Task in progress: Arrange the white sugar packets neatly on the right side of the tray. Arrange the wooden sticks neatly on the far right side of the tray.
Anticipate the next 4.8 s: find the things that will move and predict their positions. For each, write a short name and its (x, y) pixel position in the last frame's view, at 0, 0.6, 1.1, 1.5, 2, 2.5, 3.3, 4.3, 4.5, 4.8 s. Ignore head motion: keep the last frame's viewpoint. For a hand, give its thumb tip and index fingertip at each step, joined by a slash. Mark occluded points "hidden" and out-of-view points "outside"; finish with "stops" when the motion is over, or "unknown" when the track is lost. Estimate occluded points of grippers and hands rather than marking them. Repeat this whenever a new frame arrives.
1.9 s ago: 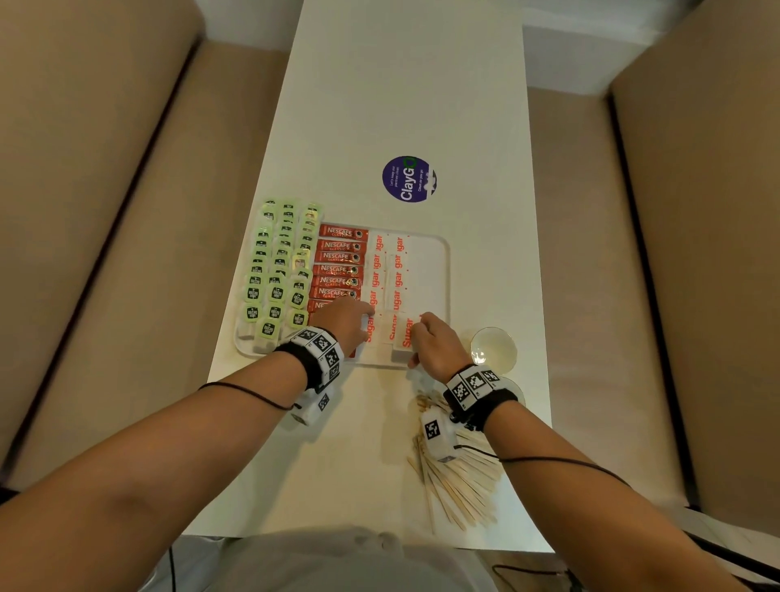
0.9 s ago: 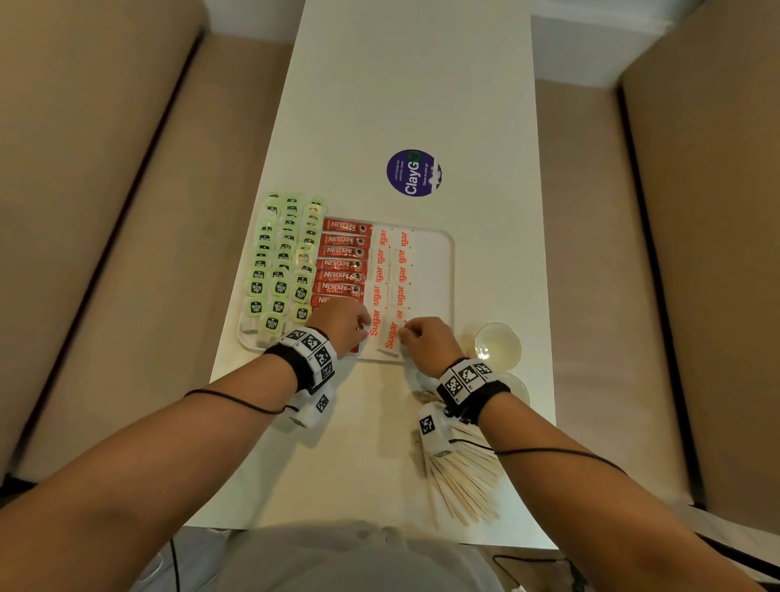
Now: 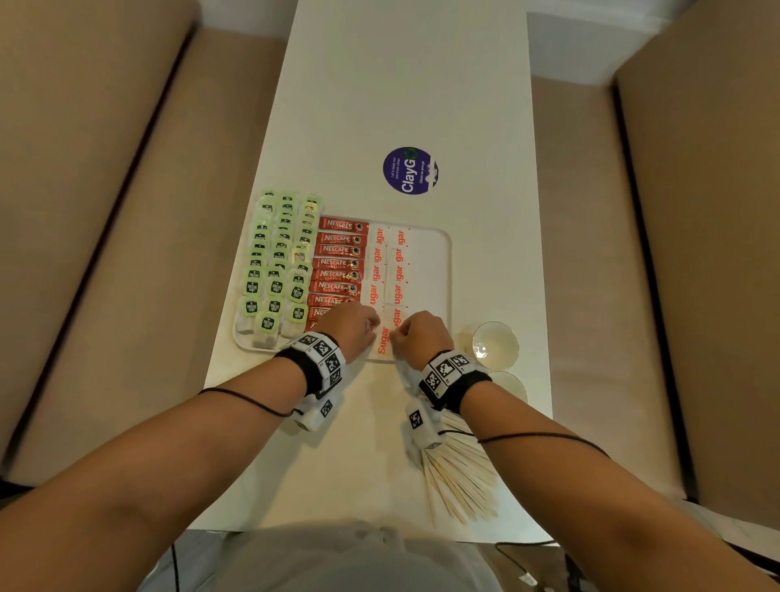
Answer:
bunch of wooden stir sticks: (463, 464) (463, 464) (463, 464) (463, 464) (463, 464) (451, 457) (422, 412) (400, 405) stops
bunch of wooden stir sticks: (447, 471) (447, 471) (447, 471) (447, 471) (447, 471) (436, 468) (416, 437) (402, 431) (406, 432) (408, 427)
left hand: (373, 329)/(376, 321) (368, 322)/(373, 309) (366, 322)/(373, 303) (362, 322)/(365, 312) (382, 416)/(382, 388) (420, 474)/(423, 384) (416, 456)/(403, 369) (378, 455)/(388, 379) (383, 451)/(391, 375) (384, 451)/(392, 379)
right hand: (394, 332)/(398, 347) (402, 320)/(400, 308) (403, 322)/(397, 305) (412, 320)/(407, 305) (435, 413)/(439, 398) (440, 466)/(437, 415) (410, 465)/(421, 401) (406, 488)/(434, 451) (426, 498)/(442, 434) (434, 475)/(441, 434)

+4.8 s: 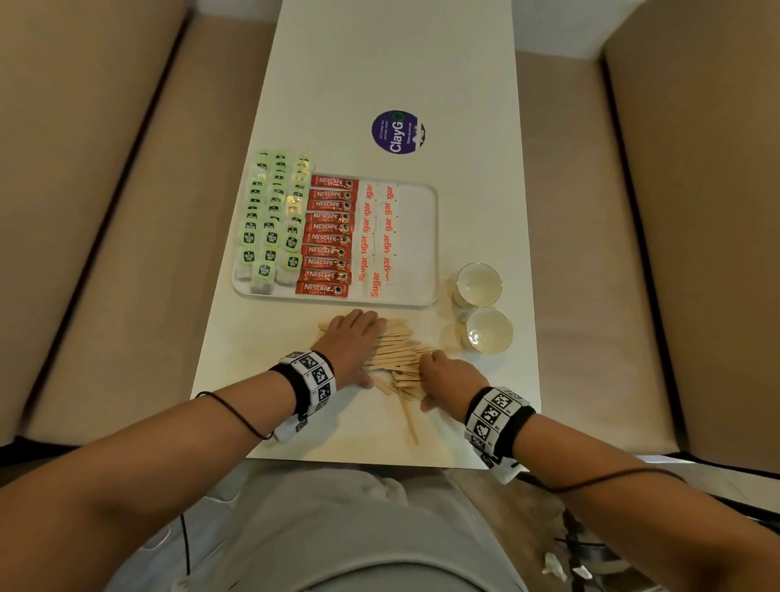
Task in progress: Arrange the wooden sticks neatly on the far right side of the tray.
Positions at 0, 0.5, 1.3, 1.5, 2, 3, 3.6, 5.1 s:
bunch of wooden stir sticks: (395, 342) (384, 341) (355, 331) (358, 333) (358, 330) (363, 323) (362, 281) (370, 233)
bunch of wooden stir sticks: (399, 365) (385, 365) (354, 345) (358, 348) (354, 342) (358, 338) (348, 321) (348, 321)
left hand: (375, 385)/(382, 320) (362, 376)/(366, 325) (337, 354)/(329, 326) (340, 356)/(332, 326) (343, 356)/(332, 325) (356, 349)/(343, 299) (336, 285)/(320, 262) (381, 268)/(375, 258)
right hand: (424, 407)/(429, 371) (409, 400)/(410, 333) (373, 355)/(371, 321) (367, 387)/(384, 319) (379, 348)/(384, 330) (388, 327)/(388, 320) (379, 300)/(386, 295) (361, 245)/(351, 255)

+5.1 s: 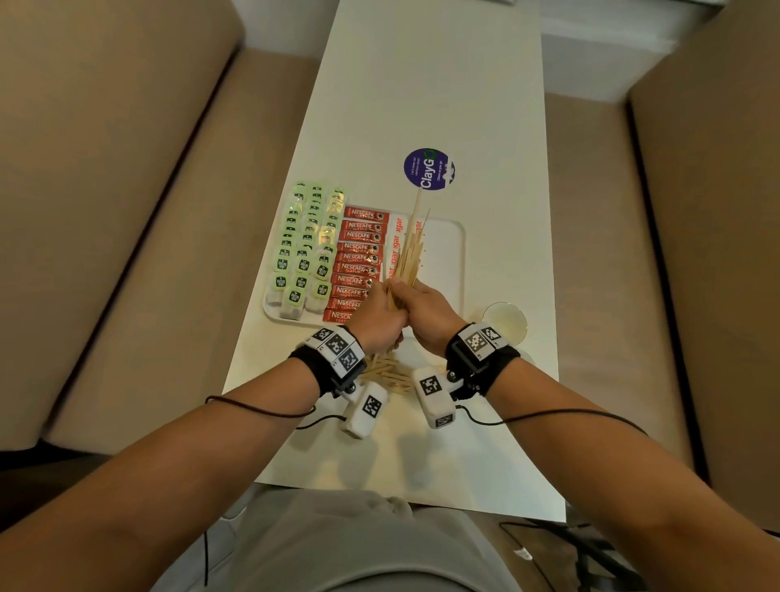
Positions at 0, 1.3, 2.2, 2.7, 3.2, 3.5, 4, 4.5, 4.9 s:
bunch of wooden stir sticks: (403, 271) (400, 307) (408, 303) (405, 310) (391, 283) (362, 237) (373, 250) (372, 263) (383, 293)
left hand: (412, 305)/(405, 293) (409, 327)/(402, 324) (415, 322)/(406, 329) (421, 324)/(406, 332) (414, 288)/(403, 315) (379, 219)/(387, 254) (403, 241)/(406, 276) (394, 271)/(386, 297) (401, 309)/(387, 321)
right hand: (394, 282)/(382, 290) (401, 247)/(406, 279) (421, 236)/(413, 263) (399, 262)/(402, 276) (407, 239)/(406, 214) (428, 247)/(398, 282) (417, 255)/(389, 286) (413, 243)/(401, 263) (389, 244)/(377, 248)

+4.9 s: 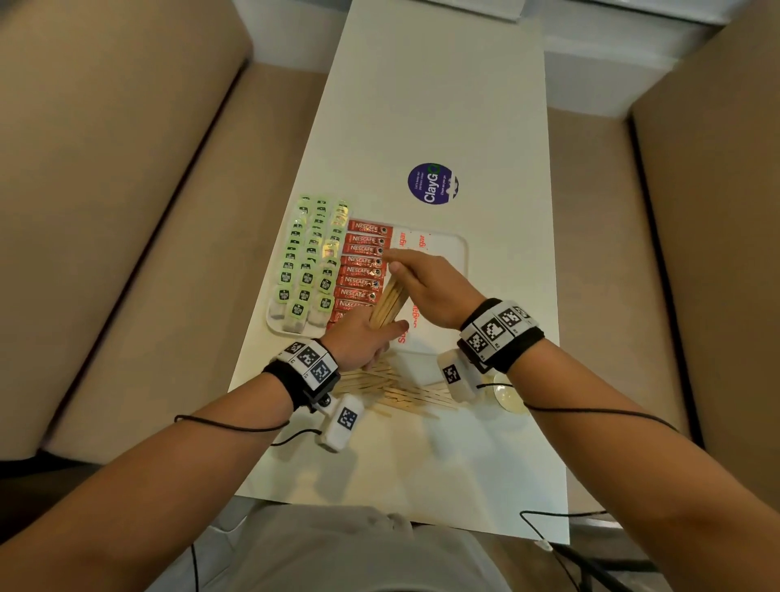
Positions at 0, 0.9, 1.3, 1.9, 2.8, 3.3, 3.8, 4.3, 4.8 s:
bunch of wooden stir sticks: (386, 309) (385, 325) (387, 308) (391, 310) (428, 270) (441, 261) (440, 258) (440, 261) (444, 266)
left hand: (404, 325)/(389, 337) (403, 350)/(394, 322) (386, 269)/(371, 305) (397, 269)/(388, 292) (425, 219)/(418, 224) (424, 246)/(426, 230) (429, 255)/(431, 237) (425, 261)/(426, 237) (432, 266)/(431, 245)
right hand: (393, 261)/(380, 264) (390, 300)/(412, 331) (395, 285)/(417, 323) (382, 322)/(395, 330) (416, 267)/(425, 288) (434, 257)/(440, 269) (438, 256)/(443, 266) (440, 255)/(448, 269) (453, 259)/(464, 267)

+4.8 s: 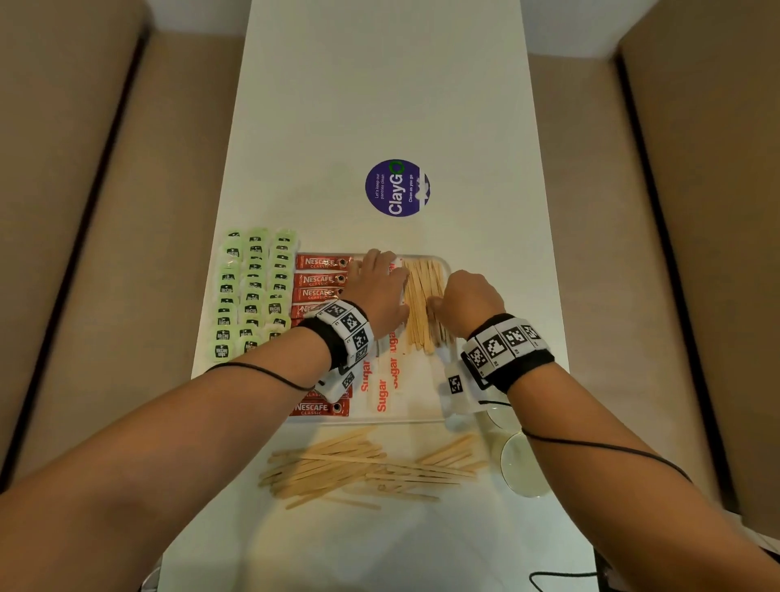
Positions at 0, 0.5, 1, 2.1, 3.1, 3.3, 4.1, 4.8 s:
left hand: (408, 306)/(404, 275) (417, 319)/(415, 279) (423, 347)/(441, 308) (410, 311)/(419, 280) (425, 340)/(438, 306) (425, 339)/(439, 306) (433, 344)/(451, 305) (419, 338)/(430, 284)
right hand: (433, 296)/(448, 304) (433, 317)/(430, 312) (430, 359)/(421, 357) (429, 374)/(418, 378) (437, 370)/(436, 380) (428, 372)/(432, 381) (429, 369)/(429, 372) (432, 354)/(427, 320)

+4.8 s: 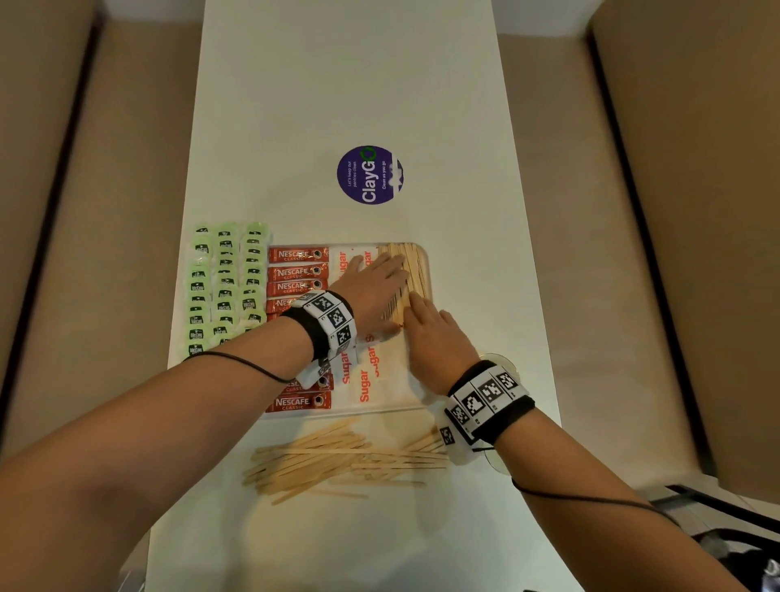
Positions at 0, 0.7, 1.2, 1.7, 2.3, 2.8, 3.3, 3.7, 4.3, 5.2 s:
bunch of wooden stir sticks: (344, 460) (344, 460) (344, 460) (359, 461) (351, 442) (353, 447) (357, 489) (352, 461) (344, 469) (327, 466)
left hand: (399, 325)/(407, 271) (364, 315)/(367, 282) (335, 422)/(333, 388) (328, 512)/(325, 443) (321, 463)/(313, 449) (327, 476)/(312, 478) (358, 512)/(317, 504) (362, 514)/(334, 470) (335, 485)/(329, 467) (310, 481)/(305, 474)
right hand: (412, 341)/(405, 307) (411, 348)/(397, 331) (404, 440)/(394, 401) (400, 511)/(400, 457) (393, 450)/(399, 451) (392, 465)/(401, 473) (410, 469)/(419, 487) (380, 495)/(359, 482) (352, 493)/(344, 445) (344, 470)/(346, 462)

